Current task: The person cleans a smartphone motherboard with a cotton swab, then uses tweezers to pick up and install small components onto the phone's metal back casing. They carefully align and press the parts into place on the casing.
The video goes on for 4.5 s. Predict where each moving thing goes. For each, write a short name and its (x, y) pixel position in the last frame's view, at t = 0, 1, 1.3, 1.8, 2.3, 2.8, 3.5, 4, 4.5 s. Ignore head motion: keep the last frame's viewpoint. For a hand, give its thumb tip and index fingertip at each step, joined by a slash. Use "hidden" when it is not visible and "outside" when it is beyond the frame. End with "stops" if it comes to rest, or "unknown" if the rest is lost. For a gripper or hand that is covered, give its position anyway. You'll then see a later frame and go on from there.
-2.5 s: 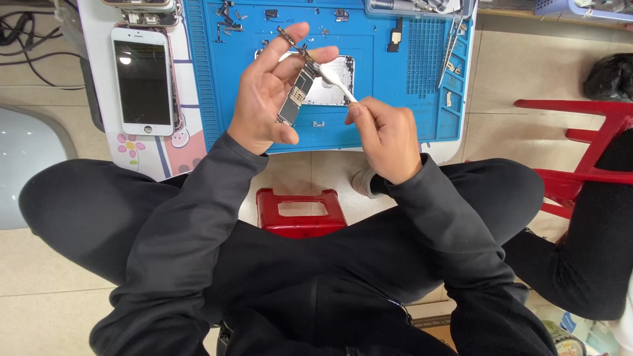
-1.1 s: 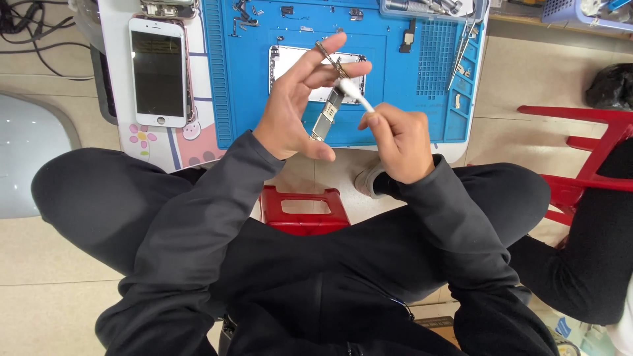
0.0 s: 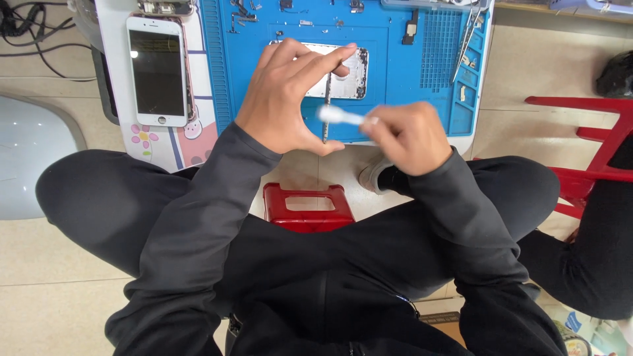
smartphone motherboard: (327, 105) (330, 110) (313, 97) (293, 84) (282, 88) (266, 110) (247, 168) (282, 157) (292, 137)
white cleaning brush: (364, 122) (366, 112) (363, 104) (333, 113) (327, 127) (359, 57) (228, 3) (210, 3) (210, 3)
left hand: (343, 144)/(350, 48) (321, 168)/(341, 38) (289, 146)/(324, 28) (273, 122)/(307, 51) (269, 132)/(300, 52) (253, 162)/(287, 66) (266, 249)/(258, 93) (300, 230)/(299, 73) (317, 211)/(307, 58)
right hand: (366, 122)/(368, 138) (367, 114)/(354, 137) (361, 107)/(353, 133) (326, 120)/(324, 142) (318, 135)/(321, 161) (353, 68)/(339, 83) outside outside outside

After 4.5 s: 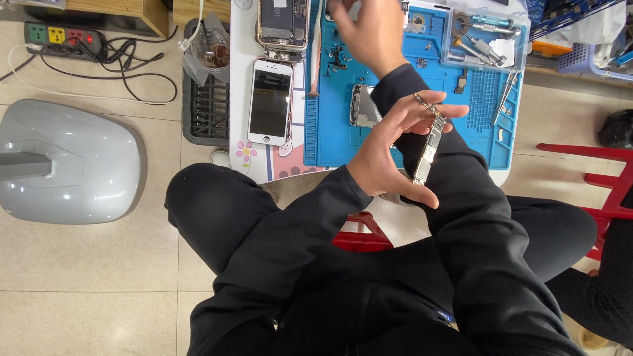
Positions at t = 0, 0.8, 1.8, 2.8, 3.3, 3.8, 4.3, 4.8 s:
smartphone motherboard: (429, 149) (425, 119) (444, 105) (438, 110) stops
black charging port flex cable: (350, 15) (350, 15) hidden hidden hidden hidden hidden (388, 81)
left hand: (437, 207)/(442, 97) (446, 164)/(429, 71) (401, 96)/(397, 79) (383, 102)/(378, 80) (378, 103)/(374, 83) (375, 99)/(371, 81) (369, 95)/(363, 80) (387, 92)/(380, 72)
right hand: outside/(344, 8) (431, 91)/(421, 81) (444, 81)/(444, 82) (435, 86)/(436, 85) (436, 87)/(435, 85) (402, 34)/(412, 29) (372, 11)/(376, 13) (401, 112)/(400, 110)

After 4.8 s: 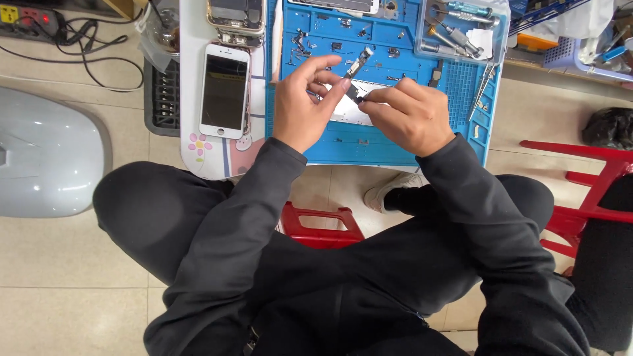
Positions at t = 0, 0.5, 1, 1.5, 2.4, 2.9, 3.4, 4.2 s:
black charging port flex cable: (355, 71) (374, 79) (377, 84) (377, 114) (367, 112) (335, 85) (295, 64) hidden
curved metal tweezers: (481, 92) (481, 92) (481, 92) (481, 92) (479, 90) (435, 52) (423, 52) (402, 65)
left hand: (346, 83)/(340, 61) (365, 90)/(368, 78) (374, 89)/(373, 80) (392, 118)/(392, 97) (373, 100)/(377, 93) (357, 80)/(358, 71) (314, 54)/(309, 41) (305, 83)/(309, 72)
right hand: (364, 105)/(361, 104) (383, 72)/(379, 76) (375, 83)/(376, 88) (386, 113)/(386, 108) (477, 80)/(482, 88) (427, 51)/(424, 48) (414, 51)/(413, 46) (397, 66)/(395, 61)

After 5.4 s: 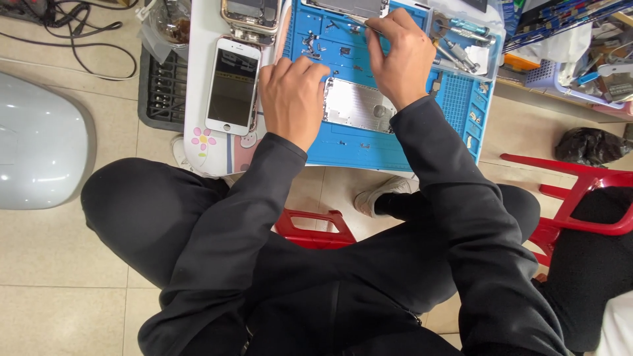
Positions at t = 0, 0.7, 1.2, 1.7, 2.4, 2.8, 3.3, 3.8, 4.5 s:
curved metal tweezers: (372, 27) (359, 31) (361, 27) (405, 105) (426, 105) (426, 108) (426, 108) (416, 107) (432, 102)
tiny dark phone component: hidden (332, 25) (333, 23) (378, 97) (388, 96) (387, 97) (391, 97) (384, 97) (397, 86)
left hand: (321, 83)/(325, 72) (324, 86)/(328, 72) (324, 83)/(325, 70) (376, 95)/(380, 87) (382, 90)/(388, 83) (383, 94)/(388, 87) (388, 99)/(389, 82) (359, 96)/(357, 87) (328, 86)/(321, 100)
right hand: (369, 27)/(368, 23) (356, 29)/(354, 23) (363, 27)/(359, 25) (398, 101)/(392, 100) (416, 105)/(410, 100) (413, 107)/(409, 103) (419, 106)/(414, 102) (410, 110)/(404, 107) (423, 99)/(419, 99)

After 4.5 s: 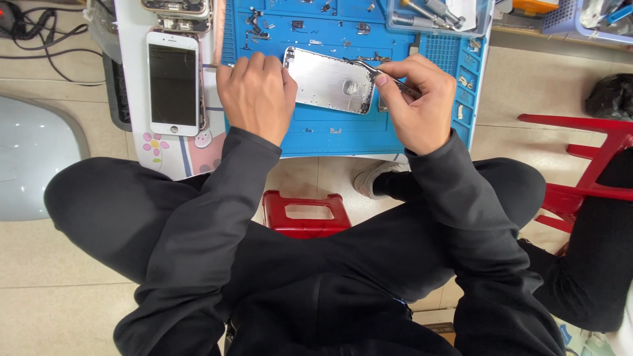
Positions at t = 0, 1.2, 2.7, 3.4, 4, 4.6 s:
silver phone back casing: (328, 81) (337, 144) (334, 144) (327, 144) (324, 141) (321, 139)
curved metal tweezers: (384, 76) (364, 98) stops
tiny dark phone component: (348, 60) (331, 92) (335, 93) (334, 95) (337, 93) hidden
left hand: (279, 69)/(272, 86) (325, 80)/(337, 84) (328, 89)/(335, 86) (329, 92)/(337, 89) (330, 87)/(340, 86) (329, 87)/(327, 81)
right hand: (380, 73)/(377, 72) (365, 97)/(364, 91) (363, 97)/(361, 93) (362, 102)/(361, 95) (364, 99)/(363, 95) (365, 100)/(368, 91)

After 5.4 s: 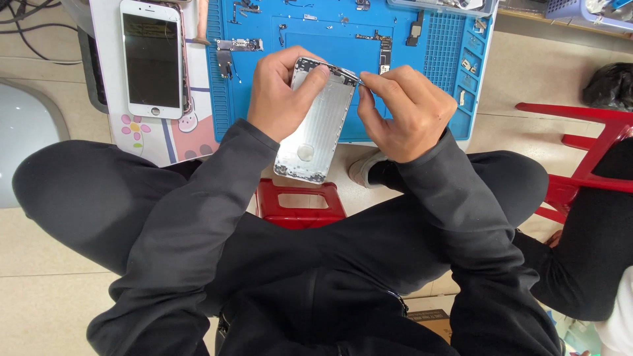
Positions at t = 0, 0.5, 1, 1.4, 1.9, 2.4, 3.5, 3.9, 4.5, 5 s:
silver phone back casing: (315, 121) (317, 127) (320, 134) (322, 135) (314, 135) (304, 130) (339, 100) (318, 122) (312, 130) (311, 131)
black charging port flex cable: (235, 48) (235, 48) (235, 48) (235, 48) (235, 48) (235, 48) (258, 63) (306, 92) stops
curved metal tweezers: (362, 83) (374, 78) (464, 65) (443, 83) (439, 90) stops
left hand: (325, 65)/(330, 70) (320, 67)/(323, 80) (313, 86)/(331, 70) (319, 87)/(332, 75) (322, 83)/(309, 63) (307, 82)/(298, 92) (268, 56)/(268, 56) (319, 85)/(313, 84) (325, 80)/(317, 81) (322, 87)/(312, 58)
right hand: (362, 84)/(365, 75) (366, 79)/(367, 66) (464, 65)/(470, 69) (440, 78)/(451, 80) (440, 60)/(457, 63) (325, 126)/(316, 116) (361, 92)/(349, 85) (337, 107)/(321, 96) (329, 116)/(316, 112) (328, 117)/(319, 116)

